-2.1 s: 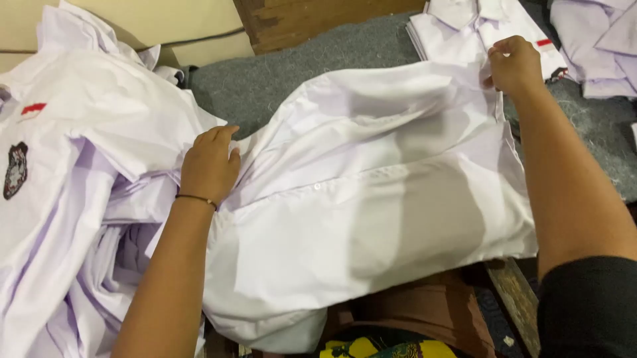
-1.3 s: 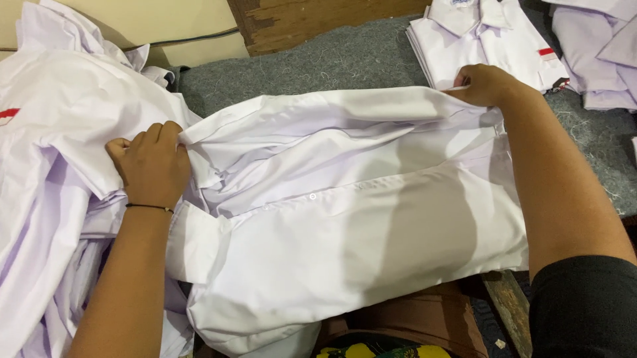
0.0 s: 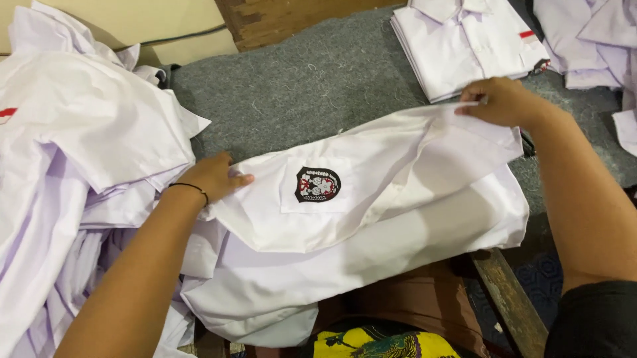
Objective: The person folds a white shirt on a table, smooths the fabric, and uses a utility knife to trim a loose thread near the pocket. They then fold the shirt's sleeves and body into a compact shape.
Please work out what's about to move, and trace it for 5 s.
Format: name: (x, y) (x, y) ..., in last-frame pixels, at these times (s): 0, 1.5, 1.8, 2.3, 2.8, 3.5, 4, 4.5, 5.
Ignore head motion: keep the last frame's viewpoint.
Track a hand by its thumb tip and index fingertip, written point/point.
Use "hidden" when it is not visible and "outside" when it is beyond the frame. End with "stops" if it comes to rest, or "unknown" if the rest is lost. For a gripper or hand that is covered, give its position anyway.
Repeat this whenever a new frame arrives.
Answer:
white shirt with pocket badge: (358, 214) (353, 207) (354, 206) (338, 191) (332, 188) (339, 194) (340, 198) (349, 215) (349, 209)
left hand: (253, 178)/(231, 162) (235, 189)/(230, 170) (241, 185)/(228, 204) (171, 118)/(161, 123) (199, 153)/(194, 126) (202, 302)/(174, 296) (195, 297)/(190, 293) (201, 338)/(184, 319) (323, 169)/(312, 147)
right hand: (459, 113)/(462, 108) (508, 156)/(484, 169) (476, 93)/(480, 103) (474, 47)/(480, 59) (455, 50)/(465, 51) (500, 168)/(524, 172) (515, 177)/(535, 198) (537, 199)/(555, 207) (322, 174)/(310, 147)

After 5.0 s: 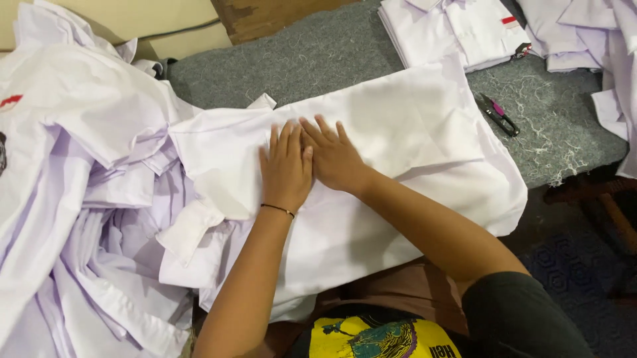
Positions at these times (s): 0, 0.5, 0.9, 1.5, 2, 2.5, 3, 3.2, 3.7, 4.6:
left hand: (309, 147)/(299, 128) (261, 165)/(241, 145) (260, 164)/(240, 144) (259, 168)/(240, 144) (259, 164)/(241, 145) (259, 166)/(240, 146) stops
right hand: (311, 156)/(299, 130) (440, 98)/(448, 77) (276, 159)/(275, 128) (438, 86)/(456, 59) (315, 157)/(312, 127) (393, 98)/(402, 77) (415, 110)/(416, 83) (441, 94)/(455, 62) (369, 129)/(369, 100) (393, 131)/(392, 104)

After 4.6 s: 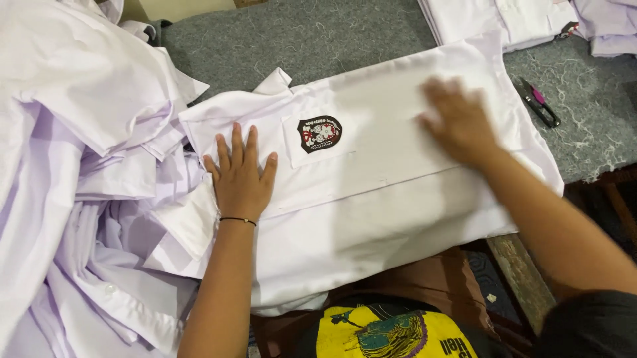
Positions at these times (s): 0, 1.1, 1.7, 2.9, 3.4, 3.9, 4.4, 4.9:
black and pink thread snips: (538, 101) (538, 101) (538, 101) (379, 69) (321, 102) (322, 106) (322, 109) (322, 103)
left hand: (274, 156)/(253, 132) (259, 155)/(244, 129) (262, 156)/(249, 134) (303, 130)/(296, 128) (295, 127)/(294, 128) (295, 127)/(294, 126) (295, 127)/(293, 128) (290, 119)/(288, 112)
right hand: (424, 117)/(425, 86) (341, 100)/(340, 75) (370, 87)/(364, 75) (384, 78)/(378, 68) (312, 107)/(312, 98) (310, 109)/(310, 104) (311, 113)/(309, 105) (311, 109)/(309, 99)

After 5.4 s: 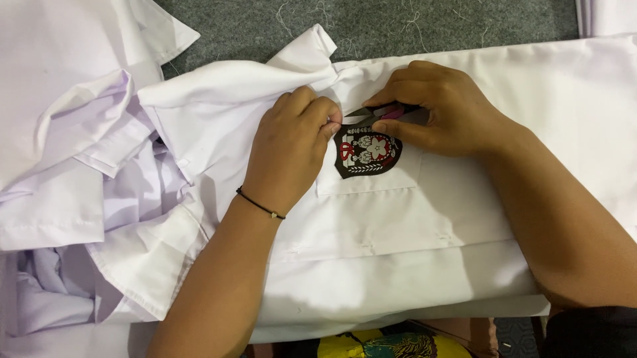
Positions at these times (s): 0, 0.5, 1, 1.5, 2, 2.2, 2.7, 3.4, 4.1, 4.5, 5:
black and pink thread snips: (384, 113) (387, 117) (383, 118) (382, 119) (437, 70) (433, 57) (458, 45) (425, 65) (474, 41) (464, 55) (421, 65)
left hand: (328, 123)/(330, 126) (319, 128)/(333, 132) (321, 125)/(333, 128) (320, 126)/(334, 127) (326, 102)/(322, 115) (321, 110)/(319, 133) (393, 45)/(402, 40) (384, 136)/(369, 69) (376, 150)/(352, 31) (379, 151)/(356, 48) (378, 151)/(355, 48)
right hand: (378, 124)/(367, 105) (378, 128)/(370, 109) (371, 126)/(368, 111) (369, 123)/(366, 113) (412, 68)/(399, 61) (425, 52)/(411, 56) (452, 34)/(438, 73) (413, 58)/(392, 67) (460, 29)/(414, 24) (456, 35)/(419, 17) (425, 46)/(386, 36)

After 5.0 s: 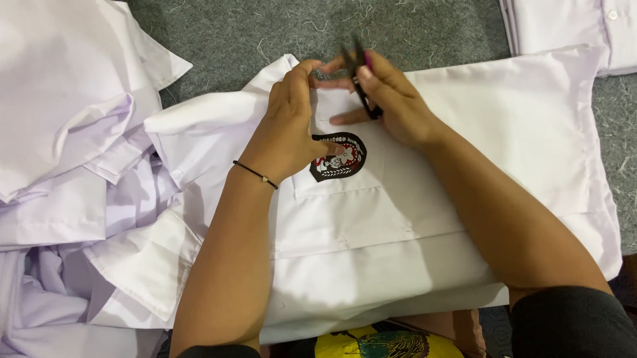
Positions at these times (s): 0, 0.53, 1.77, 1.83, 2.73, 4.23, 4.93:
black and pink thread snips: (361, 78) (391, 39) (390, 55) (393, 51) (409, 38) (391, 74) (395, 78)
left hand: (345, 153)/(318, 68) (344, 147)/(327, 82) (330, 44)/(349, 42) (325, 41)/(345, 34) (342, 93)/(341, 77) (311, 104)/(305, 94) (303, 111)/(314, 98)
right hand: (367, 64)/(339, 58) (393, 37)/(385, 9) (392, 41)/(369, 44) (390, 41)/(365, 47) (403, 31)/(390, 34) (361, 84)/(374, 76) (367, 99)/(385, 81)

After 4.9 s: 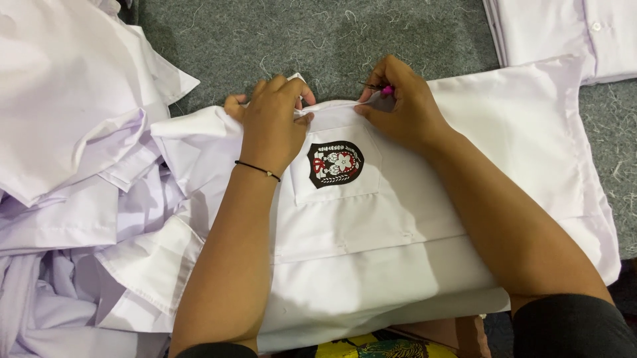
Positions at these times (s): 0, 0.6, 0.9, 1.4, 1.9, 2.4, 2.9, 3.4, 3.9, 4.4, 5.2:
black and pink thread snips: (383, 89) (391, 79) (395, 72) (398, 62) (406, 52) (404, 51) (389, 57) (380, 67) (384, 90) stops
left hand: (302, 122)/(311, 110) (292, 115)/(313, 93) (344, 120)/(351, 110) (368, 150)/(376, 123) (351, 116)/(351, 85) (367, 137)/(368, 100) (329, 104)/(332, 85) (293, 233)/(301, 211) outside outside outside
right hand: (361, 110)/(377, 93) (367, 92)/(387, 81) (374, 85)/(392, 78) (377, 79)/(394, 72) (383, 69)/(401, 65) (385, 65)/(396, 63) (381, 72)/(390, 67) (389, 78)/(389, 62) (274, 279)/(251, 246) (270, 285)/(250, 255) (279, 275)/(264, 250)

